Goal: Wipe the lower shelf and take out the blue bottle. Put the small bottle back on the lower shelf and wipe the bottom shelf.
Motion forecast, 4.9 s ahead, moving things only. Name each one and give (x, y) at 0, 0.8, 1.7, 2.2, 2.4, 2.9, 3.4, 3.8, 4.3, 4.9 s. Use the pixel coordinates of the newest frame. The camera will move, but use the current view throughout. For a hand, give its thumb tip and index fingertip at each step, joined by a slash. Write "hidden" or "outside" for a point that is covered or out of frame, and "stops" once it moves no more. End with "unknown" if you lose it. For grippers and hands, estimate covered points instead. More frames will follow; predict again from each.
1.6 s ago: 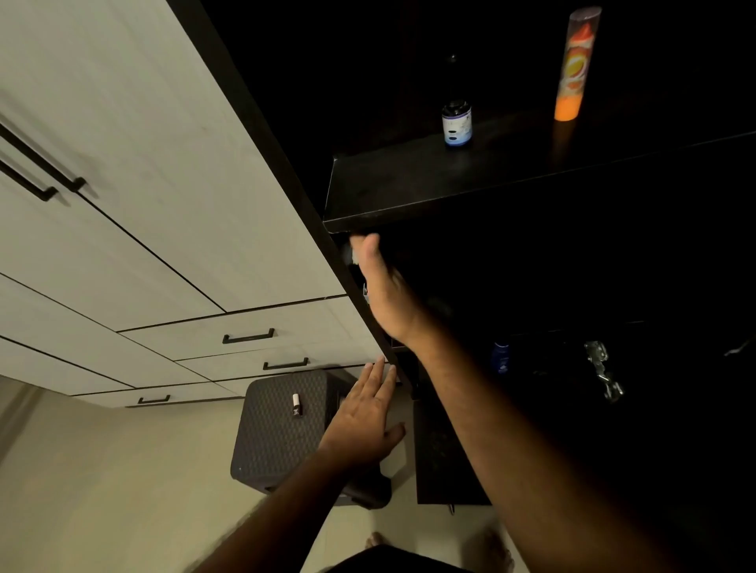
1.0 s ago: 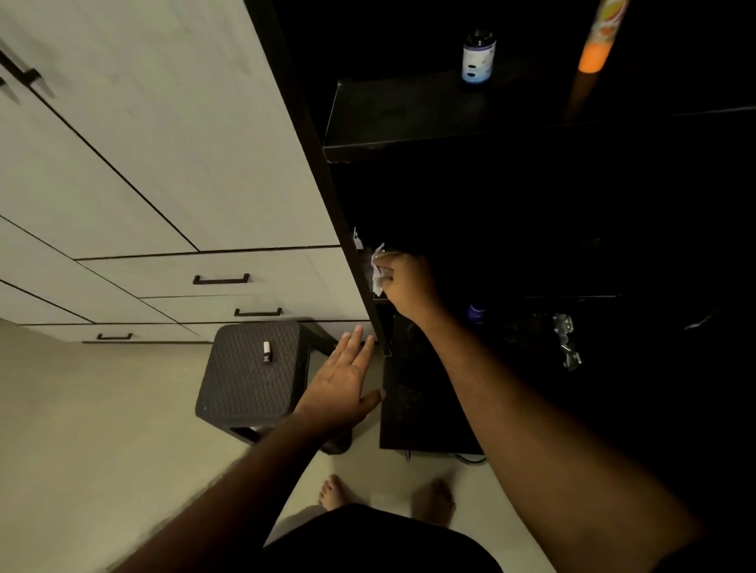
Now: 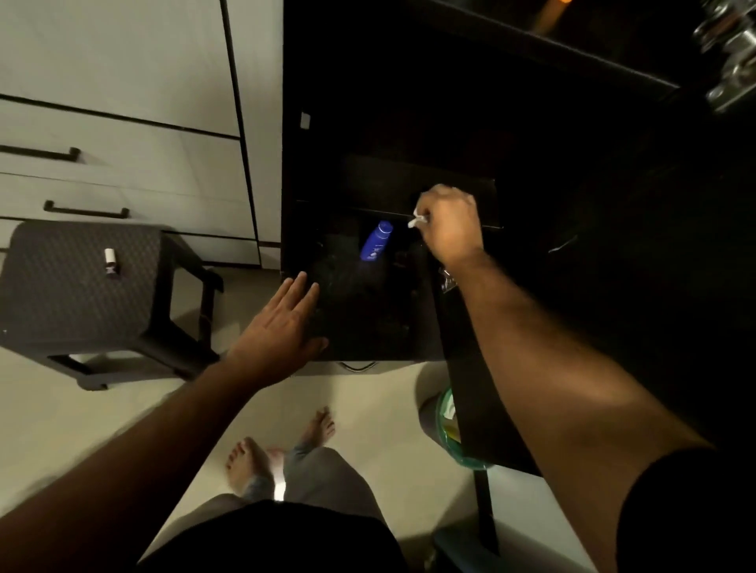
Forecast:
white tissue wipe: (417, 220) (474, 229) (426, 279) (312, 274) (235, 283) (80, 293) (73, 297) (69, 298) (63, 300) (63, 300)
small dark nail polish bottle with white cap: (111, 262) (111, 262) (111, 262) (111, 262) (111, 262) (111, 262) (111, 262) (111, 262) (112, 262) (126, 271)
left hand: (328, 335)/(314, 274) (400, 333)/(373, 285) (382, 332)/(358, 287) (306, 297)/(295, 283) (226, 302)/(213, 292) (52, 304)/(45, 293) (53, 300)/(44, 293) (49, 303)/(43, 295) (96, 266)/(104, 264) (121, 279)/(125, 270)
right hand: (420, 223)/(417, 216) (490, 226)/(481, 221) (430, 284)/(425, 269) (321, 285)/(321, 271) (244, 294)/(242, 283) (83, 300)/(75, 291) (83, 286)/(82, 280) (103, 293)/(100, 288) (115, 267)/(118, 268) (134, 278)/(129, 269)

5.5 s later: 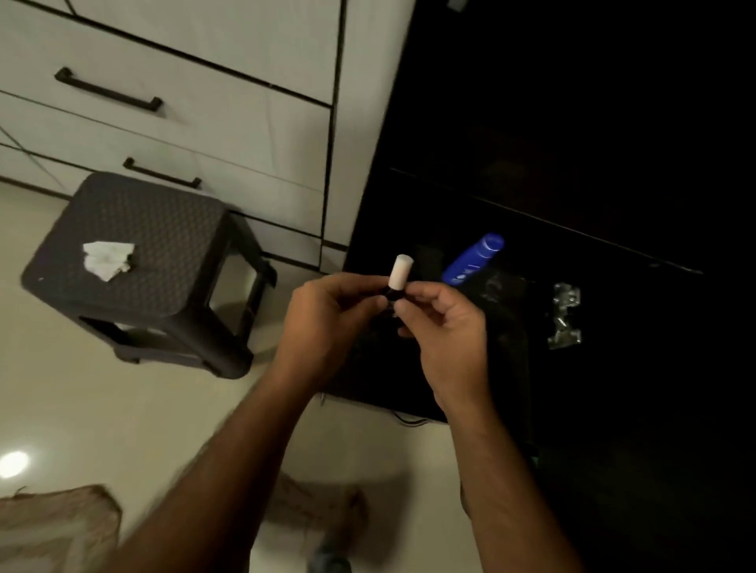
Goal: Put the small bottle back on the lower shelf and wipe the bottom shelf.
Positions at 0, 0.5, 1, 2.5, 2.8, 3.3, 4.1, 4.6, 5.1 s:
small dark nail polish bottle with white cap: (396, 287) (610, 172) (578, 142) (566, 147) stops
blue Nivea lotion bottle: (472, 260) (472, 260) (472, 260) (475, 258) (460, 293) (354, 350) (159, 251) (163, 227) (157, 227)
left hand: (382, 302)/(393, 280) (592, 178)/(602, 147) (561, 140)/(572, 122) (458, 270)/(455, 249) (448, 299)/(444, 286) (341, 354)/(344, 348) (134, 250)/(144, 251) (142, 232)/(152, 228) (88, 235)/(90, 225)
right hand: (397, 302)/(400, 285) (597, 190)/(615, 173) (575, 154)/(583, 142) (471, 274)/(473, 263) (463, 304)/(464, 293) (360, 357)/(362, 349) (162, 258)/(172, 255) (167, 233)/(177, 227) (165, 219)/(174, 213)

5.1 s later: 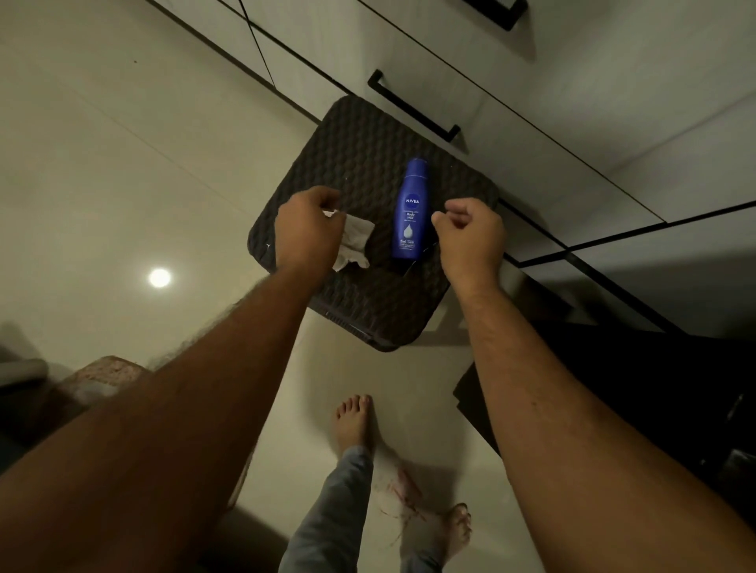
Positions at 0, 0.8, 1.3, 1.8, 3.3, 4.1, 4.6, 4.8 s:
white tissue wipe: (350, 240) (443, 303) outside outside outside outside outside outside
left hand: (335, 208)/(336, 189) (437, 313)/(437, 317) outside outside outside outside outside outside
right hand: (437, 214)/(447, 203) (482, 308)/(491, 279) outside outside outside outside outside outside

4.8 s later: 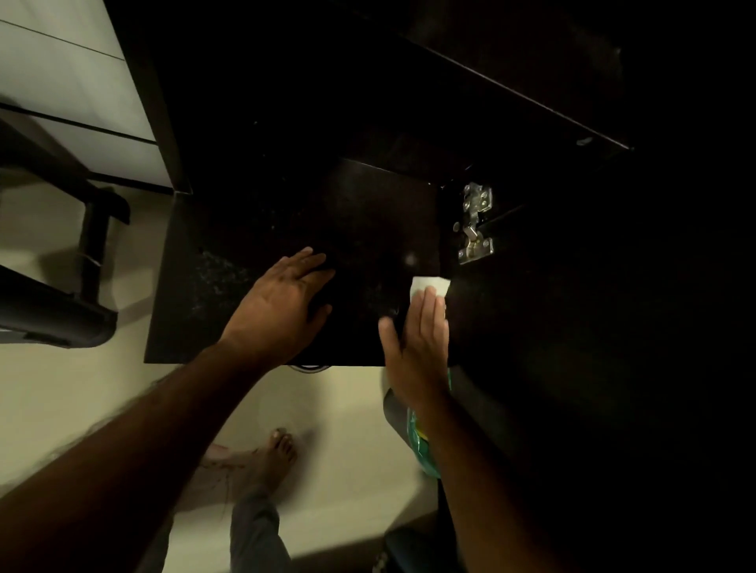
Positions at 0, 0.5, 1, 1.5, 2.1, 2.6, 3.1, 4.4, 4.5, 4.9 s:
white tissue wipe: (429, 289) (428, 316) (390, 333) (368, 326) (371, 330) (363, 294) (357, 256) (297, 149) (273, 143) (350, 181)
left hand: (330, 302)/(332, 259) (329, 320)/(332, 274) (309, 334)/(311, 288) (294, 344)/(295, 297) (257, 340)/(273, 293) (235, 322)/(244, 272) (231, 291)/(241, 241) (185, 264)/(185, 213) (186, 267)/(185, 215) (183, 271)/(182, 220)
right hand: (387, 320)/(414, 297) (383, 352)/(420, 317) (339, 393)/(381, 332) (312, 391)/(359, 327) (344, 382)/(363, 329) (335, 348)/(356, 300) (330, 305)/(354, 262) (236, 162)/(286, 140) (216, 167)/(260, 134) (313, 208)/(345, 182)

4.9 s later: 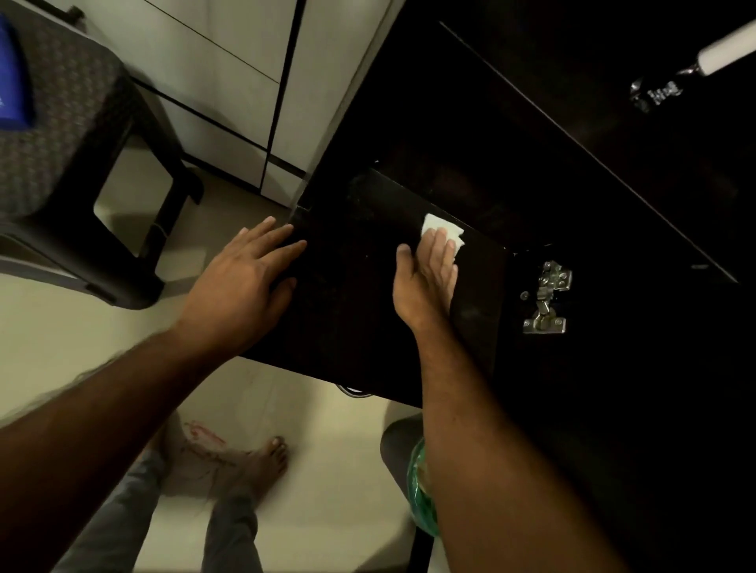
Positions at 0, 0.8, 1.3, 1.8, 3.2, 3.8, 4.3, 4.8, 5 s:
white tissue wipe: (443, 232) (398, 228) (407, 272) (412, 313) (350, 328) (315, 297) (323, 306) (341, 277) (284, 256)
left hand: (291, 280)/(302, 234) (267, 288)/(284, 241) (264, 337)/(274, 285) (243, 372)/(250, 320) (174, 337)/(202, 289) (161, 323)/(186, 276) (152, 317)/(180, 271) (175, 305)/(196, 256) (168, 297)/(183, 248)
right hand: (404, 247)/(435, 230) (354, 260)/(389, 226) (362, 305)/(399, 273) (363, 344)/(402, 309) (302, 371)/(345, 327) (255, 340)/(307, 298) (260, 343)/(318, 306) (292, 298)/(359, 272) (225, 295)/(296, 250)

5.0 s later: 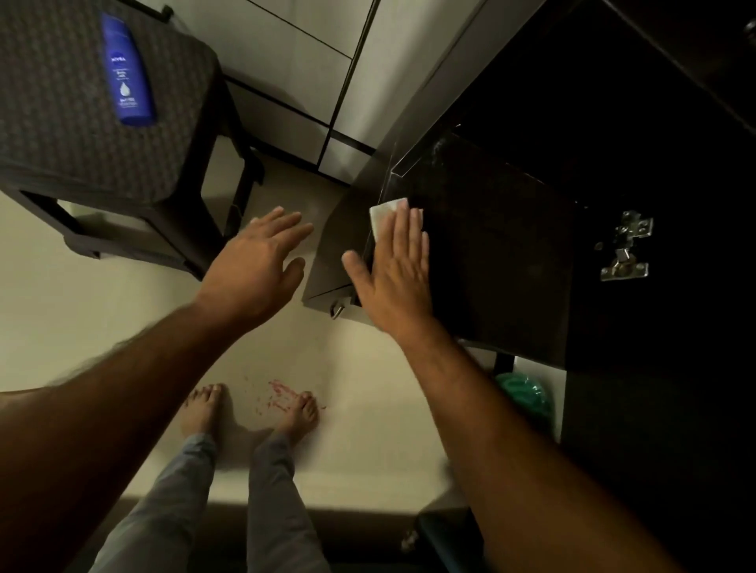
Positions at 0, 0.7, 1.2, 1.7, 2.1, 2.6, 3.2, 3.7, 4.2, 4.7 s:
white tissue wipe: (391, 217) (390, 260) (391, 200) (408, 183) (437, 164) (442, 151) (443, 148) (438, 143) (533, 183) (440, 147)
left hand: (304, 256)/(311, 214) (291, 239)/(303, 200) (292, 231)/(309, 194) (316, 227)/(331, 190) (337, 220)/(351, 182) (372, 225)/(385, 183) (425, 265)/(406, 214) (423, 267)/(408, 213) (423, 263)/(410, 210) (394, 255)/(376, 205)
right hand: (349, 252)/(396, 212) (350, 301)/(386, 259) (349, 226)/(390, 196) (371, 207)/(404, 176) (398, 183)/(431, 161) (409, 177)/(432, 145) (437, 171)/(438, 140) (417, 178)/(412, 152) (501, 203)/(526, 179) (414, 189)/(417, 137)

